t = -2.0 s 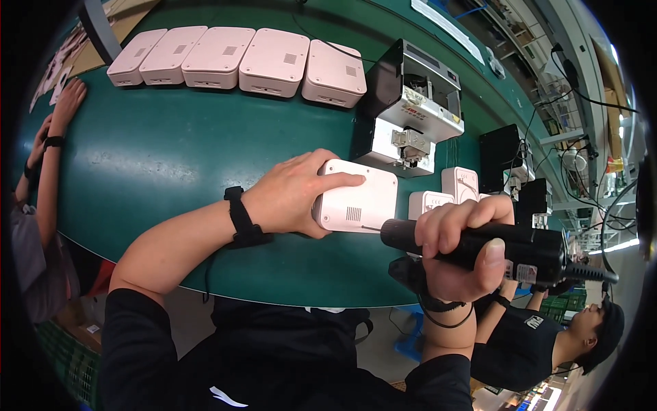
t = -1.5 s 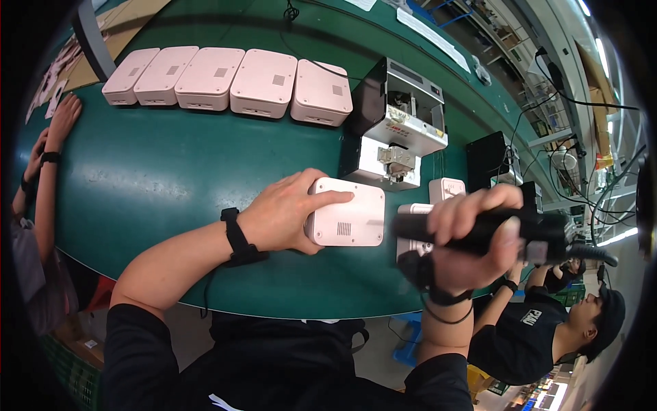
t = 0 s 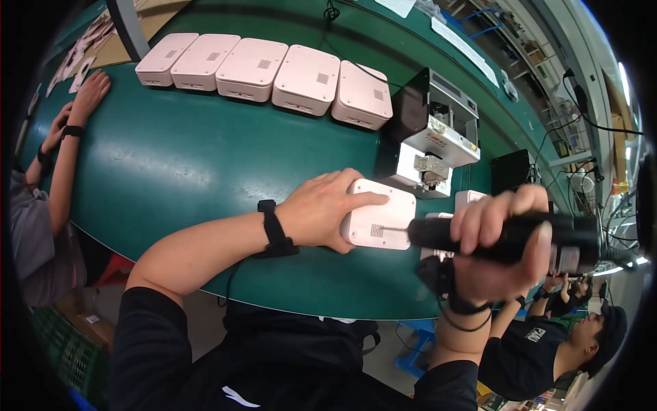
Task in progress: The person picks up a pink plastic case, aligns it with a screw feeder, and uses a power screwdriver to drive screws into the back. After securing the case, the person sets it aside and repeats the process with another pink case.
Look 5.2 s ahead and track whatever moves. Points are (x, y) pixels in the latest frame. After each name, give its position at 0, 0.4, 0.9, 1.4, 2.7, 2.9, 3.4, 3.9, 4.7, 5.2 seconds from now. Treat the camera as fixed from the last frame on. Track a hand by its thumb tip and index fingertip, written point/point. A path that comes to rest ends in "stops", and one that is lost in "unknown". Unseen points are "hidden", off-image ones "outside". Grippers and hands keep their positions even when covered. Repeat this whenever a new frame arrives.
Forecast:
black power screwdriver: (508, 237) (461, 257) (463, 265) (535, 340) (455, 298) (458, 311) (502, 277) (501, 262) (468, 331) (460, 334)
pink plastic case: (381, 215) (382, 213) (378, 212) (328, 252) (399, 251) (398, 252) (404, 264) (404, 264) (420, 245) (441, 222)
pink plastic case: (436, 234) (436, 234) (436, 234) (436, 234) (436, 234) (436, 234) (436, 234) (436, 234) (452, 238) (472, 228)
pink plastic case: (470, 202) (470, 202) (470, 202) (470, 202) (470, 202) (470, 202) (468, 217) (468, 239) (502, 250) (502, 250)
pink plastic case: (462, 282) (462, 282) (462, 282) (462, 282) (468, 274) (473, 286) (503, 267) (505, 250) (520, 261) (520, 261)
left hand: (347, 239)/(384, 199) (350, 239)/(385, 199) (349, 242)/(383, 200) (311, 246)/(316, 228) (371, 288)/(406, 231) (372, 290)/(405, 230) (460, 245)/(479, 201) (454, 269)/(479, 232) (416, 291)/(442, 269) (444, 273)/(464, 260)
right hand: (549, 229)/(521, 197) (480, 268)/(461, 223) (485, 275)/(471, 225) (561, 359)/(552, 323) (442, 301)/(469, 295) (448, 310)/(471, 306) (490, 280)/(503, 280) (489, 268)/(505, 264) (462, 321)/(471, 312) (449, 331)/(459, 320)

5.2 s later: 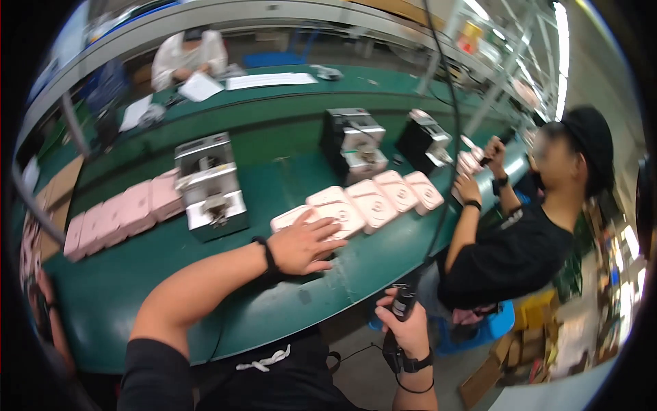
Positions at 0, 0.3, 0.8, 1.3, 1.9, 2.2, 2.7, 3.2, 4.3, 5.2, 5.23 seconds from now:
black power screwdriver: (401, 306) (416, 318) (350, 272) (332, 260) (345, 267) (318, 231) (232, 141) (239, 148) (261, 181) (241, 152) (235, 149)
pink plastic case: (335, 212) (349, 213) stops
pink plastic case: (167, 195) (167, 195) (177, 190) (166, 279) (151, 297) (227, 292) (231, 259) stops
left hand: (332, 267)/(346, 243) (311, 277)/(319, 242) (188, 211)/(186, 180) (176, 312)/(162, 280) (152, 327)/(130, 291) (226, 324)/(223, 284) (226, 293)/(227, 249) (224, 289)/(224, 246) (226, 293)/(226, 250) (153, 296)/(124, 196) (124, 296)/(92, 173)
right hand: (382, 312)/(391, 294) (414, 310)/(412, 297) (366, 261)/(357, 248) (341, 247)/(337, 236) (366, 248)/(359, 244) (325, 213)/(326, 207) (223, 116)/(226, 121) (229, 122)/(232, 130) (256, 162)/(258, 162) (232, 127)/(231, 134) (230, 122)/(229, 129)

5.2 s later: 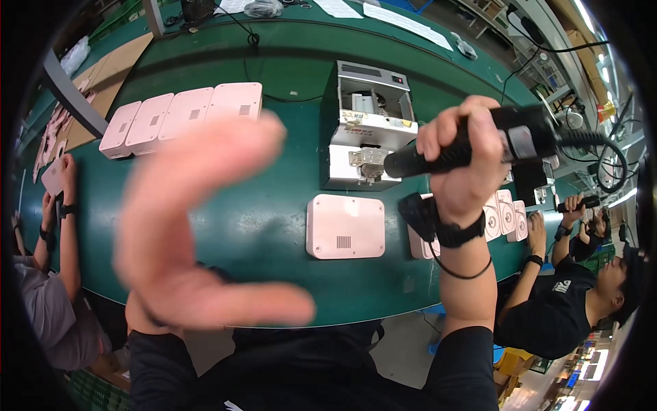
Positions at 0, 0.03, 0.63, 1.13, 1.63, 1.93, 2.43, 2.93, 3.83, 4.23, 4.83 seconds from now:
black power screwdriver: (470, 144) (461, 134) (472, 177) (483, 273) (499, 300) (504, 311) (494, 294) (486, 228) (437, 177) (462, 141) (424, 164)
pink plastic case: (346, 226) (346, 226) (346, 226) (346, 226) (346, 226) (346, 226) (346, 226) (346, 226) (333, 214) (357, 222) (351, 220)
left hand: (294, 315)/(277, 145) (277, 353)/(213, 76) (228, 339)/(149, 210) (367, 313)/(390, 298) (373, 317)/(376, 302) (384, 292)/(398, 281) (361, 273)/(378, 250) (346, 261)/(353, 212) (318, 261)/(335, 219) (339, 260)/(356, 218) (343, 258)/(360, 216)
right hand: (474, 108)/(457, 107) (472, 99)/(455, 98) (501, 162)/(477, 154) (500, 262)/(486, 248) (516, 291)/(506, 278) (532, 317)/(522, 292) (547, 309)/(525, 271) (531, 212)/(500, 186) (437, 159)/(424, 150) (474, 107)/(459, 102) (428, 138)/(412, 135)

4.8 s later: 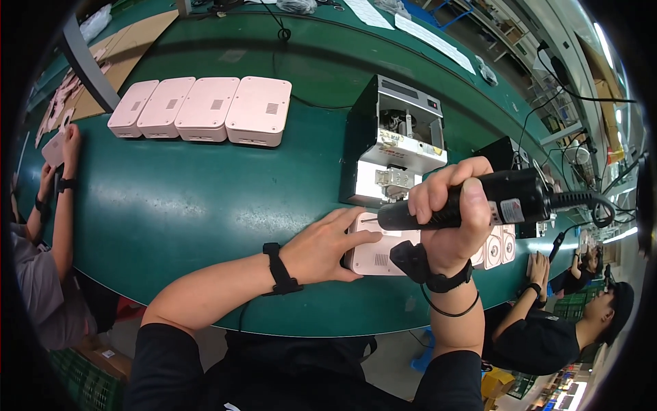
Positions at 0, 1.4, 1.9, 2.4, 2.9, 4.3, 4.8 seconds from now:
black power screwdriver: (464, 204) (489, 247) (475, 259) (492, 183) (469, 274) (460, 279) (462, 285)
pink plastic case: (383, 245) (352, 230) (352, 231) (354, 232) (351, 229) (354, 233) (358, 236)
left hand: (355, 272)/(379, 235) (322, 259)/(354, 214) (323, 260)/(355, 214) (325, 260)/(357, 216) (324, 258)/(356, 214) (329, 259)/(360, 220) (330, 278)/(355, 266)
right hand: (474, 182)/(457, 174) (518, 231)/(497, 215) (488, 253)/(473, 235) (529, 166)/(508, 155) (499, 276)/(474, 244) (475, 287)/(462, 252) (458, 302)/(450, 264)

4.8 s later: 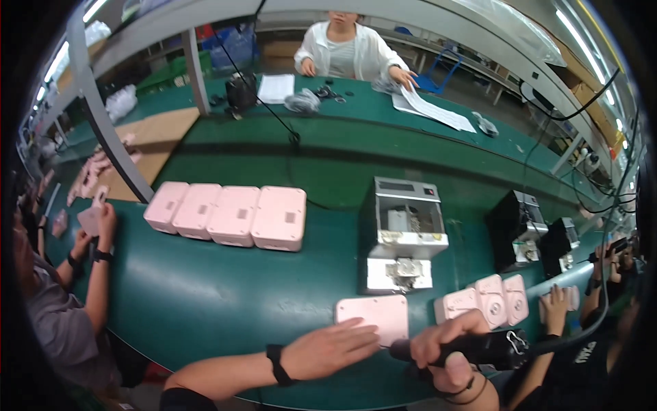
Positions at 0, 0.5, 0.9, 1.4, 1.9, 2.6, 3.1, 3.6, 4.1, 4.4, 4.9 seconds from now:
black power screwdriver: (462, 349) (469, 345) (492, 370) (460, 362) (469, 360) (479, 359) (495, 347) (460, 332) hidden hidden hidden
pink plastic case: (373, 321) (373, 321) (373, 321) (373, 313) (379, 323) (370, 316) (378, 317) (368, 313) (375, 318) (358, 297) (361, 303)
left hand: (353, 356)/(376, 344) (351, 356)/(375, 342) (360, 348)/(381, 333) (379, 338)/(389, 326) (382, 347)/(393, 302) (348, 351)/(365, 301) (351, 341)/(379, 301) (350, 344)/(378, 303) (364, 348)/(386, 307) (369, 345)/(391, 307) (364, 348)/(387, 311)
right hand: (455, 365)/(453, 332) (465, 358)/(459, 330) (519, 380)/(513, 348) (466, 336)/(463, 351) (501, 333)/(488, 349) (486, 356)/(487, 343) (527, 343)/(512, 317) (479, 334)/(475, 307) (483, 318)/(475, 304) (477, 320)/(474, 308) (460, 345)/(462, 321)

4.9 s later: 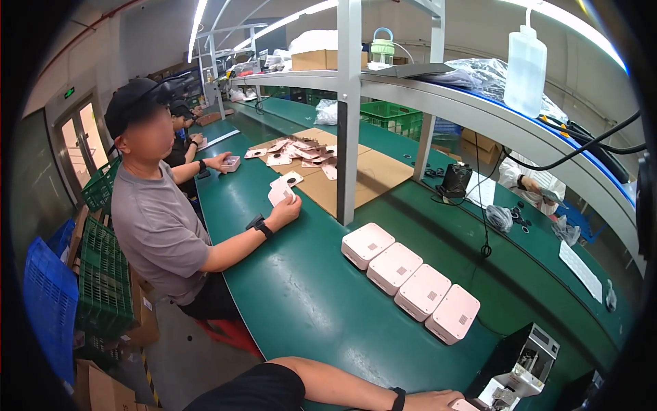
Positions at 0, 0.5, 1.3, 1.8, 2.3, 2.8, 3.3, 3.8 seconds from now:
pink plastic case: (463, 406) outside outside outside outside outside outside outside
left hand: outside outside outside outside outside outside outside outside/(460, 410)

